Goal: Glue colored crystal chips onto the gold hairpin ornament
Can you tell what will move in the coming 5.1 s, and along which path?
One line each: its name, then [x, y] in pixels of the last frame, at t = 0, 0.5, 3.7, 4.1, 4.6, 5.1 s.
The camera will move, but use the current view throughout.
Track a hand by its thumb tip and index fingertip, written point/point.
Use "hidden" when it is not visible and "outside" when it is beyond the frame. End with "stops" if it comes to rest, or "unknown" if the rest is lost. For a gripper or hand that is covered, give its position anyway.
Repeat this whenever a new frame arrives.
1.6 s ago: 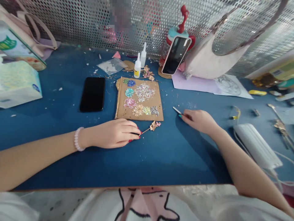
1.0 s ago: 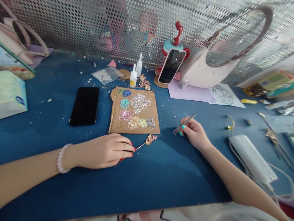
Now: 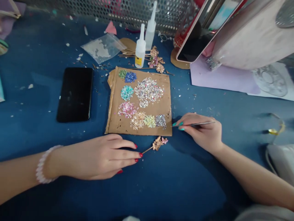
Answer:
gold hairpin ornament: [156, 145] [154, 147] [138, 137] [139, 137] [139, 138] [137, 133]
cardboard tray with crystal chips: [140, 102] [140, 102] [153, 107] stops
left hand: [122, 167]/[136, 164] [120, 172]/[131, 168] [111, 141]/[118, 138] [111, 139]/[125, 132] [113, 137]/[116, 141] [111, 137]/[113, 140]
right hand: [177, 126]/[178, 127] [179, 130]/[178, 130] [185, 125]/[186, 111] stops

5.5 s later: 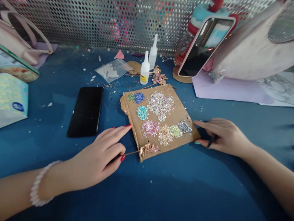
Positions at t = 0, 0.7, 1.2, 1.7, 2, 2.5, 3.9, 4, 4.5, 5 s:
metal tweezers: [211, 140] [216, 143] [219, 142] [217, 160] [187, 161] [187, 154] [177, 154] [177, 154] [179, 151] [184, 152]
gold hairpin ornament: [143, 150] [144, 160] stops
cardboard tray with crystal chips: [159, 120] [163, 124] [160, 122] stops
left hand: [117, 153]/[118, 157] [116, 161]/[119, 165] [119, 160]/[121, 164] [120, 157]/[119, 164] [120, 157]/[120, 163] [119, 158]/[118, 163] [119, 157]/[118, 162] [119, 158]/[118, 162] [118, 157]/[118, 162] [122, 161]/[118, 161]
right hand: [195, 138]/[192, 124] [201, 135]/[198, 130] [205, 131]/[203, 125] [197, 164]/[188, 149] [165, 158]/[169, 155] [165, 149]/[170, 152] [165, 150]/[161, 152] [165, 149]/[162, 152] [165, 146]/[164, 149] [168, 146]/[166, 151]

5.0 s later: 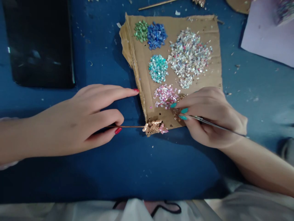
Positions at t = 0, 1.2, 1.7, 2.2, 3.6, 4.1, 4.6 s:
metal tweezers: [208, 123] [214, 121] [214, 118] [218, 123] [219, 126] hidden hidden
right hand: [181, 113]/[181, 120] [184, 111]/[184, 116] [184, 111]/[186, 119] [184, 114]/[187, 122] [183, 114]/[184, 122] unknown

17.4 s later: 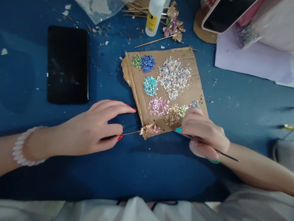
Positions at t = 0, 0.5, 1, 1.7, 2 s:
metal tweezers: [206, 145] [205, 146] [205, 142] [205, 136] [202, 135]
right hand: [211, 161]/[174, 136] [203, 165]/[175, 141] unknown

